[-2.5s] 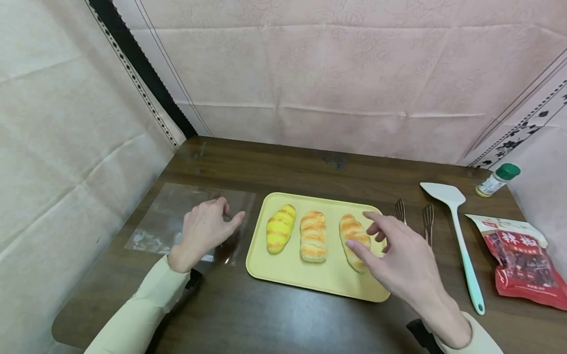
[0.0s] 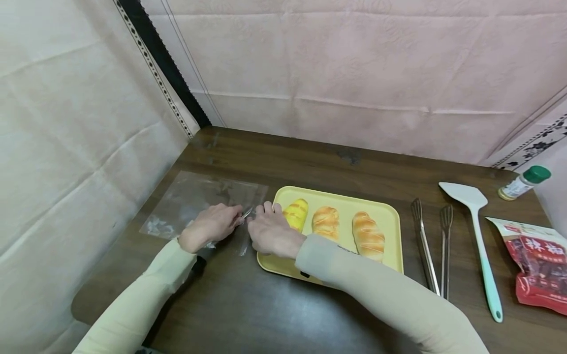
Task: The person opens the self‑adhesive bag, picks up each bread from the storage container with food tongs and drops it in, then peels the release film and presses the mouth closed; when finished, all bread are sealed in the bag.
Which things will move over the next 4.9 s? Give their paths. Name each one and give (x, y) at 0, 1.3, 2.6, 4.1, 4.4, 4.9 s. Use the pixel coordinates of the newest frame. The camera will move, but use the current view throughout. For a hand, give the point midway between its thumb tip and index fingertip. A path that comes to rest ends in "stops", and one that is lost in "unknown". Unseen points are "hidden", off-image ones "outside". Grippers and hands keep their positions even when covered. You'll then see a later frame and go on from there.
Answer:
clear plastic self-adhesive bag: (206, 208) (212, 207) (210, 207) (206, 236) (200, 217) (200, 223)
right hand: (253, 233) (255, 246) (248, 219) (240, 222) (242, 222) (240, 218)

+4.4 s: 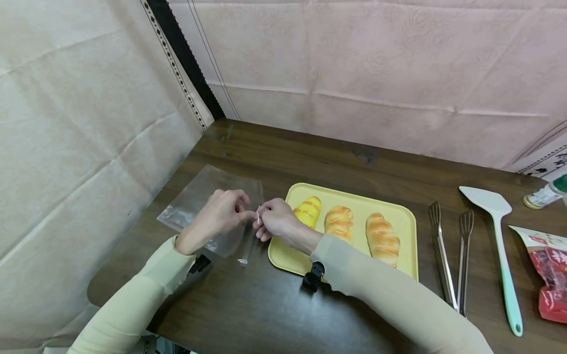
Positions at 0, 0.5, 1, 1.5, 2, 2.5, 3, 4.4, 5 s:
clear plastic self-adhesive bag: (214, 210) (213, 216) (219, 218) (221, 208) (223, 208) (223, 204) (216, 208) (219, 202) (219, 203)
left hand: (247, 210) (253, 209) (251, 211) (242, 199) (246, 207) (231, 213) (236, 220) (240, 211) (239, 212)
right hand: (255, 218) (253, 213) (254, 211) (260, 202) (249, 236) (248, 234) (245, 235) (418, 250) (452, 262)

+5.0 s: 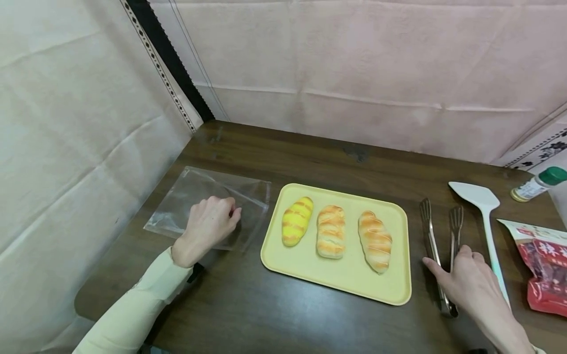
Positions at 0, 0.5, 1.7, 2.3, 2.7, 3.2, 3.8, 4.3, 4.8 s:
clear plastic self-adhesive bag: (209, 206) (210, 206) (210, 206) (209, 204) (210, 204) (212, 204) (218, 199) (217, 197) (220, 190)
metal food tongs: (445, 256) (453, 247) (313, 266) (306, 253) (305, 245) (311, 242) (301, 237) (282, 222) (263, 207)
yellow striped bread roll: (297, 221) (297, 221) (297, 221) (287, 210) (286, 206) (282, 200) (263, 208) (244, 200) (225, 185)
left hand: (230, 215) (230, 214) (230, 213) (229, 213) (231, 212) (231, 211) (231, 207) (232, 202) (237, 201)
right hand: (444, 258) (458, 257) (322, 283) (318, 271) (318, 274) (332, 273) (325, 259) (303, 238) (277, 222)

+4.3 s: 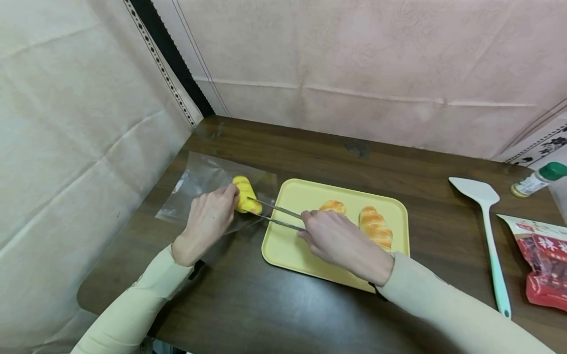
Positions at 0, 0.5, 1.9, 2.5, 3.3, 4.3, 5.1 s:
clear plastic self-adhesive bag: (218, 193) (221, 185) (225, 185) (230, 184) stops
metal food tongs: (283, 217) (264, 203) (259, 199) (336, 246) (359, 280) (358, 266) (314, 238)
yellow striped bread roll: (245, 196) (226, 181) (215, 170) stops
rectangular golden bread roll: (332, 208) (332, 208) (332, 208) (332, 208) (332, 208) (338, 214) (277, 202)
left hand: (233, 197) (238, 197) (240, 194) (242, 194) (247, 194) (249, 194) (244, 189)
right hand: (304, 233) (279, 218) (275, 221) (348, 275) (367, 309) (377, 299) (338, 264)

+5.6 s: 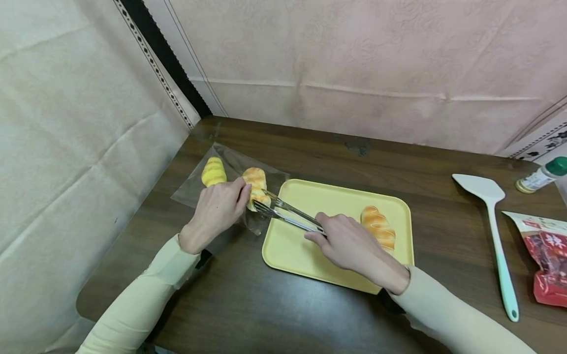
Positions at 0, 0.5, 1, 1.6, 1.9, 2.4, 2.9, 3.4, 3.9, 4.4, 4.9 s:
metal food tongs: (293, 216) (273, 203) (263, 195) (262, 194) (264, 196) (284, 207) (324, 234) (381, 276) (413, 295) (410, 288) (412, 286)
rectangular golden bread roll: (256, 189) (236, 174) (227, 170) (227, 168) (232, 169) stops
right hand: (313, 237) (286, 221) (275, 211) (272, 211) (277, 216) (293, 224) (340, 259) (392, 307) (423, 330) (421, 322) (422, 322)

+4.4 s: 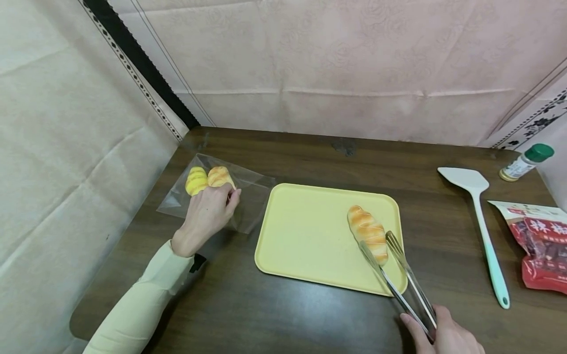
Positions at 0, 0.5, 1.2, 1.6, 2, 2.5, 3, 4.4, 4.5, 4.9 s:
clear plastic self-adhesive bag: (216, 194) (217, 194) (217, 194) (216, 193) (216, 193) (214, 192) (206, 193) (202, 200) stops
metal food tongs: (404, 284) (405, 281) (405, 277) (366, 257) (321, 236) (284, 217) (274, 212) (242, 200) (245, 201) (266, 203)
yellow striped bread roll: (197, 181) (197, 181) (197, 181) (197, 181) (197, 181) (197, 181) (197, 181) (180, 201) stops
tapered golden bread roll: (369, 234) (370, 233) (365, 227) (323, 216) (279, 205) (244, 189) (231, 182) (195, 184) stops
right hand: (416, 317) (418, 317) (415, 303) (381, 285) (339, 262) (296, 237) (291, 236) (253, 214) (256, 214) (284, 221)

